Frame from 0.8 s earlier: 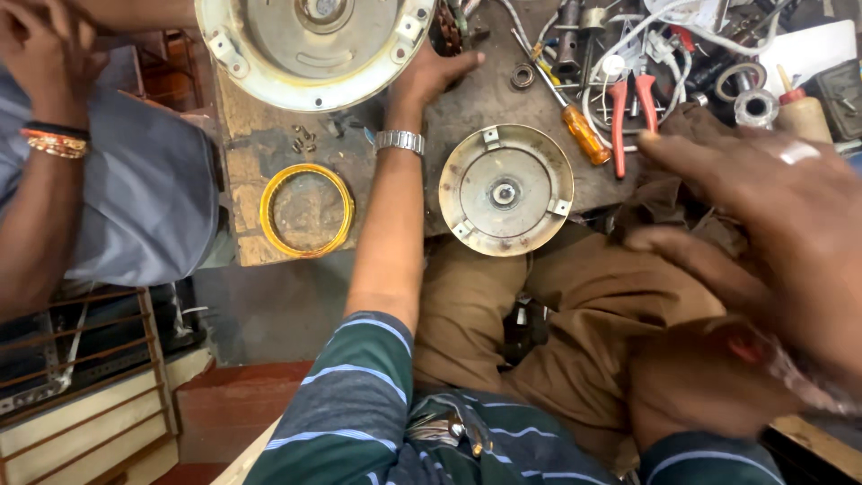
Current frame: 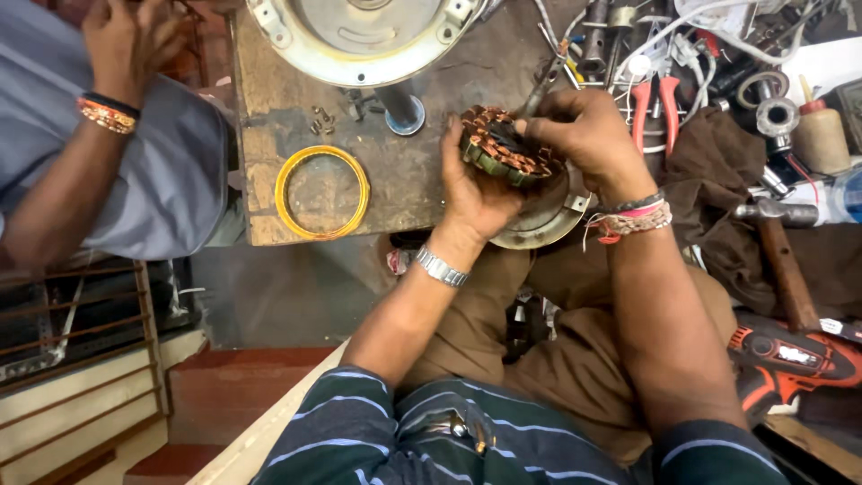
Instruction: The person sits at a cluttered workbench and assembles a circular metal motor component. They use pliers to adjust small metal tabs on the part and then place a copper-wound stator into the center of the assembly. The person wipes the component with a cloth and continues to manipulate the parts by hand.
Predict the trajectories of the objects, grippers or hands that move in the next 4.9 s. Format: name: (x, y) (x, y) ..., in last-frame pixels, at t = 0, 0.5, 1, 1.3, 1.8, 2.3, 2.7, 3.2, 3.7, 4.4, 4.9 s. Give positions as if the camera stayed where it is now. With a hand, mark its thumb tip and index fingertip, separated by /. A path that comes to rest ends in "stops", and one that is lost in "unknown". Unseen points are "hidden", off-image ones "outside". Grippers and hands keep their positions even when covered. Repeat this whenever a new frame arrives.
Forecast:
copper-wound stator with shaft: (506, 145) (501, 149) (502, 151) (495, 146) (485, 152) (440, 168) (387, 173) (409, 170) (420, 166) (419, 173) (429, 173)
small round metal motor cover with tabs: (539, 202) (539, 202) (539, 202) (539, 202) (539, 202) (539, 202) (539, 202) (539, 202) (539, 202) (539, 202) (526, 180)
left hand: (447, 120)/(511, 115) (440, 127)/(500, 120) (443, 129)/(508, 122) (467, 144)/(483, 115) (527, 190)/(439, 114) (476, 182)/(401, 133) (430, 178)/(349, 143) (443, 185)/(379, 130) (458, 193)/(384, 125) (457, 200)/(395, 126) (461, 217)/(418, 135)
right hand: (521, 129)/(527, 125) (520, 135)/(524, 129) (522, 136)/(523, 128) (520, 138)/(522, 131) (516, 144)/(517, 137) (520, 130)/(539, 138) (545, 160)/(490, 158) (462, 246)/(453, 130) (475, 203)/(473, 132) (593, 115)/(614, 61) (525, 236)/(516, 221)

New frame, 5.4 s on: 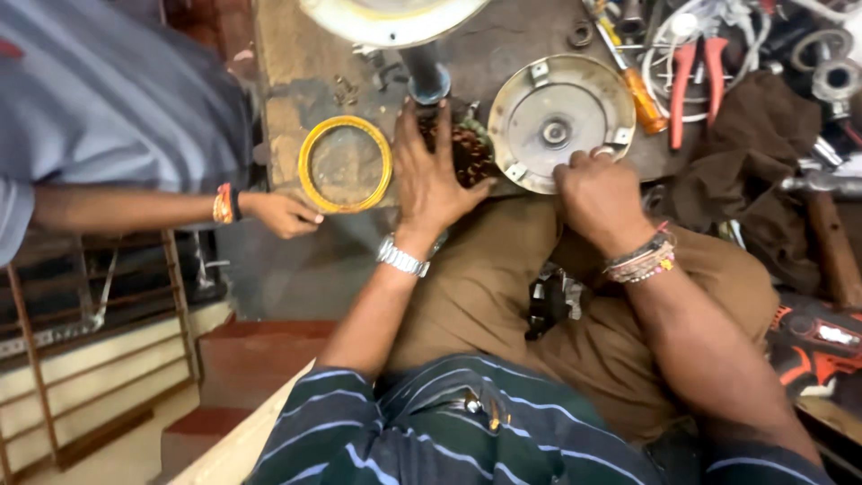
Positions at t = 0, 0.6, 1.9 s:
copper-wound stator with shaft: (458, 148) (333, 143) hidden
left hand: (489, 181)/(441, 102) (369, 170)/(290, 98) (279, 22)/(283, 11)
right hand: (564, 189)/(568, 187) (529, 207)/(520, 161) (553, 174)/(544, 130)

